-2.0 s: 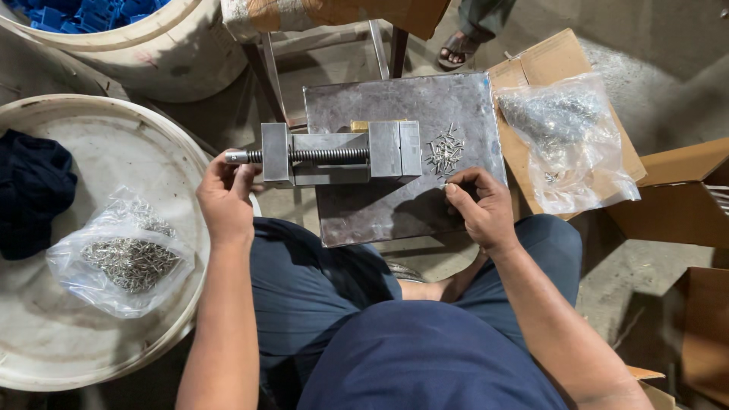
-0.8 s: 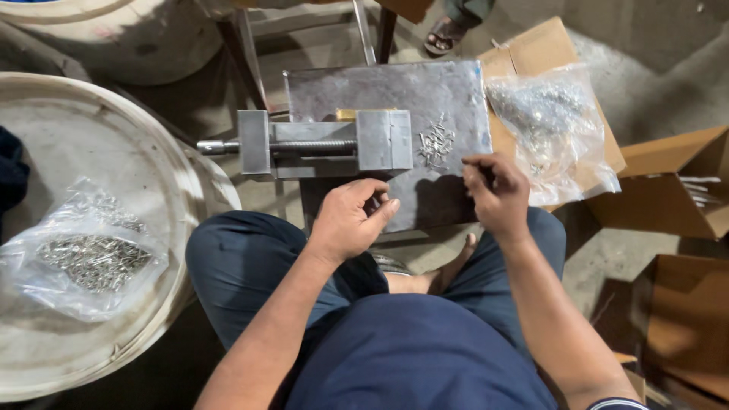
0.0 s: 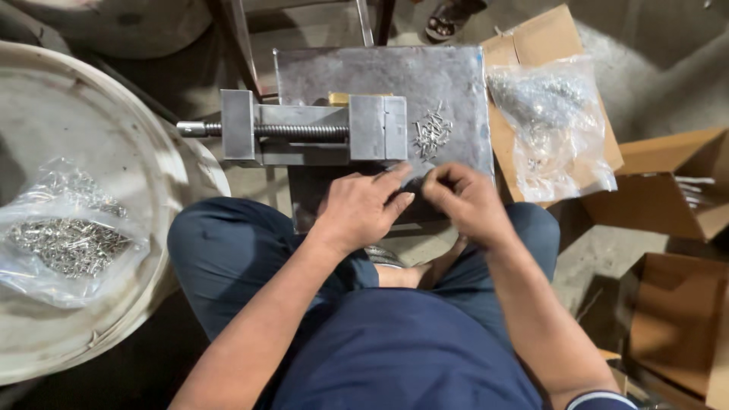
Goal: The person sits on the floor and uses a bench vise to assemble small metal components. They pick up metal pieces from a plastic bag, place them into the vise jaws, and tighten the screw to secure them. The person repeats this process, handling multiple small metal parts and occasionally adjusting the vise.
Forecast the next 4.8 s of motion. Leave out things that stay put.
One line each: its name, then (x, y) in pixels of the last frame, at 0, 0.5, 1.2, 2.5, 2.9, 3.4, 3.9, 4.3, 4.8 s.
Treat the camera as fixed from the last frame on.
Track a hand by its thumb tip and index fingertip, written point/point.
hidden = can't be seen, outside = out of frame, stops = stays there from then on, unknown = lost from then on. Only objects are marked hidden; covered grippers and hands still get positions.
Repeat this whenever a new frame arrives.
small metal pin: hidden hidden hidden hidden hidden hidden (445, 136) (433, 168) (408, 170)
left hand: (407, 198)/(407, 175) (403, 192)/(392, 199) (397, 189)/(395, 186) (391, 183)/(387, 181) (406, 169)/(393, 162) (404, 178)/(395, 164) (402, 187)/(394, 180) (411, 193)/(407, 166) (400, 186)/(391, 186)
right hand: (428, 185)/(429, 182) (418, 190)/(416, 190) (428, 167)/(430, 163) (411, 149)/(409, 123) (410, 141)/(411, 121) (421, 152)/(421, 145) (443, 143)/(451, 129) (448, 154)/(451, 142) (421, 167)/(422, 156)

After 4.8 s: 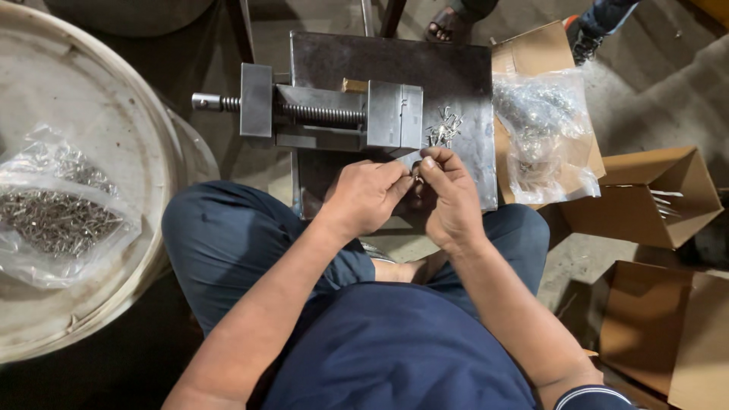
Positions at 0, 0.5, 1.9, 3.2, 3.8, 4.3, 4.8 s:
small metal pin: (417, 166) (411, 181) (414, 159) (404, 97) hidden hidden hidden
right hand: (429, 165)/(430, 154) (421, 182)/(419, 177) (426, 162)/(418, 159) (414, 97)/(416, 88) (427, 148)/(427, 137) (417, 174)/(414, 174) (418, 170)/(417, 168)

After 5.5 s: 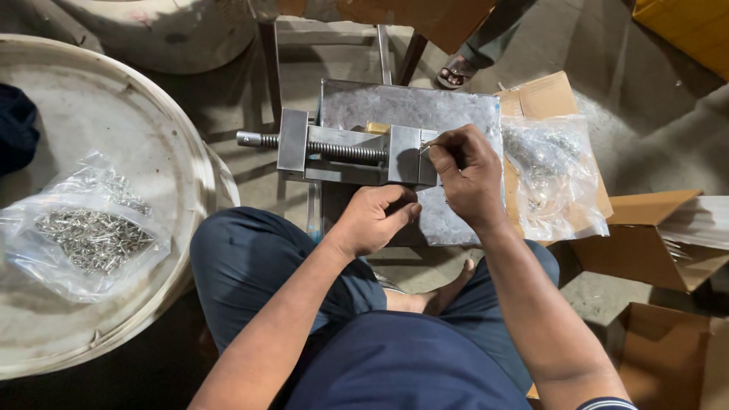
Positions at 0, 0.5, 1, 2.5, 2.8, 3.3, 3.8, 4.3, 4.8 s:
small metal pin: hidden hidden hidden (430, 206) (424, 210) (420, 220) (417, 215) (424, 146) hidden
left hand: (418, 209)/(416, 206) (416, 210)/(415, 205) (416, 217)/(412, 212) (428, 219)/(425, 203) (420, 214)/(413, 218) (420, 227)/(413, 228) (414, 226)/(411, 229) (409, 210)/(407, 220) (408, 209)/(406, 220)
right hand: (435, 146)/(438, 145) (431, 154)/(432, 147) (480, 204)/(481, 199) (448, 201)/(442, 207) (435, 209)/(429, 208) (430, 217)/(429, 219) (425, 218)/(426, 213) (430, 148)/(436, 143) (441, 183)/(441, 174)

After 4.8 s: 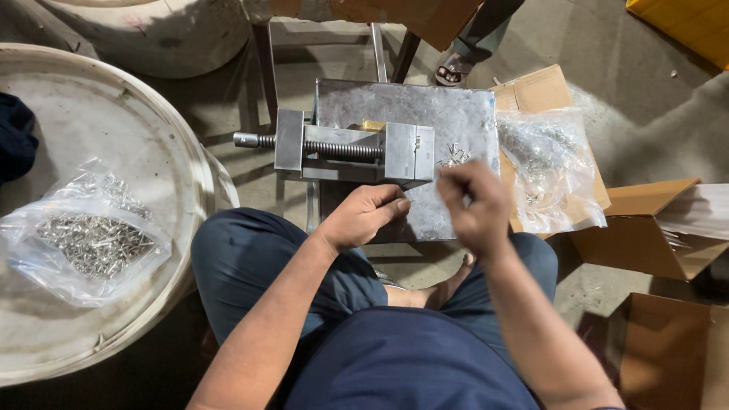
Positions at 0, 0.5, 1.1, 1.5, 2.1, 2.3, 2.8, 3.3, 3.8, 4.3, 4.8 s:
small metal pin: hidden hidden hidden hidden (455, 188) (446, 192) (424, 203) (424, 206) (424, 210) (422, 202) (420, 204)
left hand: (406, 205)/(404, 216) (407, 211)/(405, 216) (409, 207)/(406, 213) (409, 208)/(407, 210) (416, 219)/(411, 215) (420, 220)/(413, 213) (421, 212)/(415, 214) (416, 218)/(406, 219) (418, 220)/(406, 220) (418, 212)/(415, 213) (418, 209)/(414, 208)
right hand: (437, 177)/(437, 168) (435, 173)/(439, 170) (429, 143)/(429, 139) (461, 156)/(459, 147) (456, 194)/(461, 188) (454, 191)/(459, 187) (432, 203)/(434, 200) (428, 212)/(431, 202) (432, 211)/(434, 207) (430, 205)/(432, 203) (427, 206)/(432, 206)

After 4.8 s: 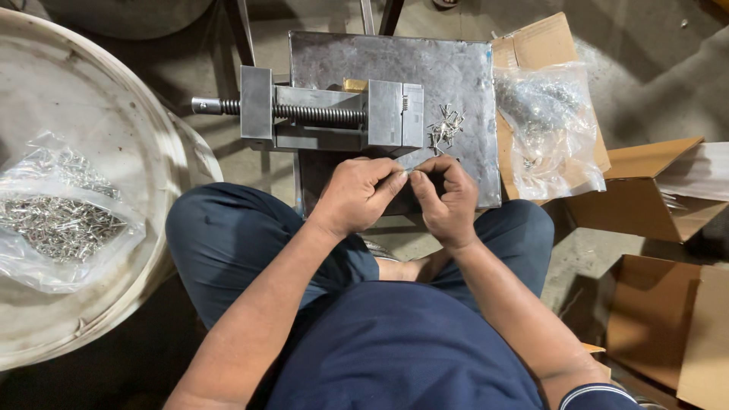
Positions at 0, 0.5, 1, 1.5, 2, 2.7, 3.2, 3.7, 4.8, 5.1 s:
small metal pin: (408, 172) (406, 171) (409, 173) (425, 171) (410, 89) hidden hidden hidden hidden hidden
left hand: (405, 177)/(401, 176) (405, 180)/(402, 176) (405, 181)/(402, 178) (399, 171)/(400, 173) (398, 168)/(399, 177) (399, 168)/(400, 176) (413, 165)/(412, 147) (384, 142)/(392, 122) (398, 170)/(400, 175) (398, 170)/(400, 176)
right hand: (415, 173)/(421, 173) (414, 175)/(417, 170) (413, 175)/(417, 172) (428, 167)/(431, 165) (421, 89)/(425, 83) (437, 101)/(432, 90) (423, 123)/(405, 100) (374, 57)/(363, 34) (421, 108)/(425, 102) (420, 105)/(423, 99)

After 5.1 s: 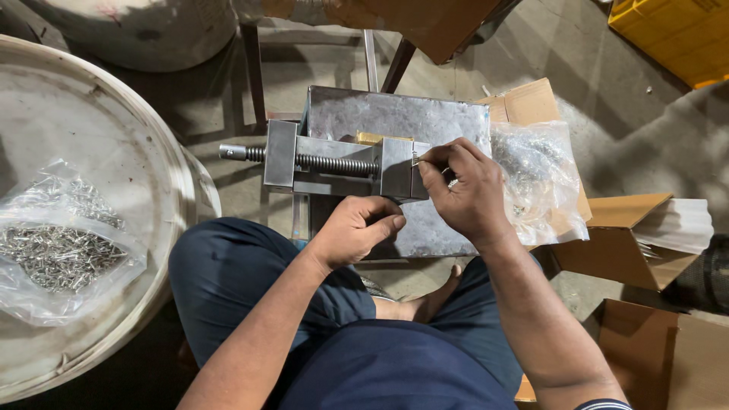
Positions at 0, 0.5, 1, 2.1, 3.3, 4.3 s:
small metal pin: hidden hidden hidden (450, 207) (428, 190) (416, 159)
left hand: (401, 222)/(402, 227) (401, 222)/(401, 226) (401, 221)/(401, 228) (411, 234)/(408, 230) (406, 220)/(404, 228) (407, 220)/(405, 227)
right hand: (426, 165)/(429, 159) (425, 156)/(429, 151) (420, 166)/(420, 156) (460, 207)/(471, 209) (432, 191)/(439, 186) (425, 165)/(426, 158)

